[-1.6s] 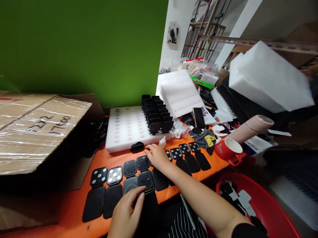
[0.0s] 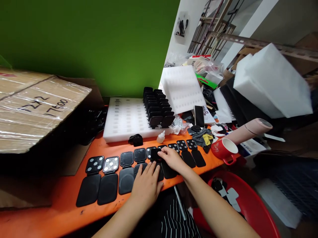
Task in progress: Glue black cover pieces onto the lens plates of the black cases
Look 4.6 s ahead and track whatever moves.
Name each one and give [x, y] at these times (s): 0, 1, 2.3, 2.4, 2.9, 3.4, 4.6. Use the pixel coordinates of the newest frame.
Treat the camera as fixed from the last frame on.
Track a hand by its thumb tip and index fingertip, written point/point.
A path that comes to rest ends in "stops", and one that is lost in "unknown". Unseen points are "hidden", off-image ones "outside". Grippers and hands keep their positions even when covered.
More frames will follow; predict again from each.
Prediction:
black square cover piece: hidden hidden [140, 141] [147, 146] [163, 151] stops
left hand: [161, 181]/[160, 167] [160, 181]/[160, 166] [153, 176]/[156, 169] [154, 176]/[156, 174] [176, 184]/[173, 165] unknown
right hand: [159, 152]/[163, 157] [153, 150]/[158, 155] [144, 140]/[144, 143] [152, 142]/[153, 145] [166, 145]/[168, 149] [166, 145]/[166, 149] [164, 146]/[166, 147]

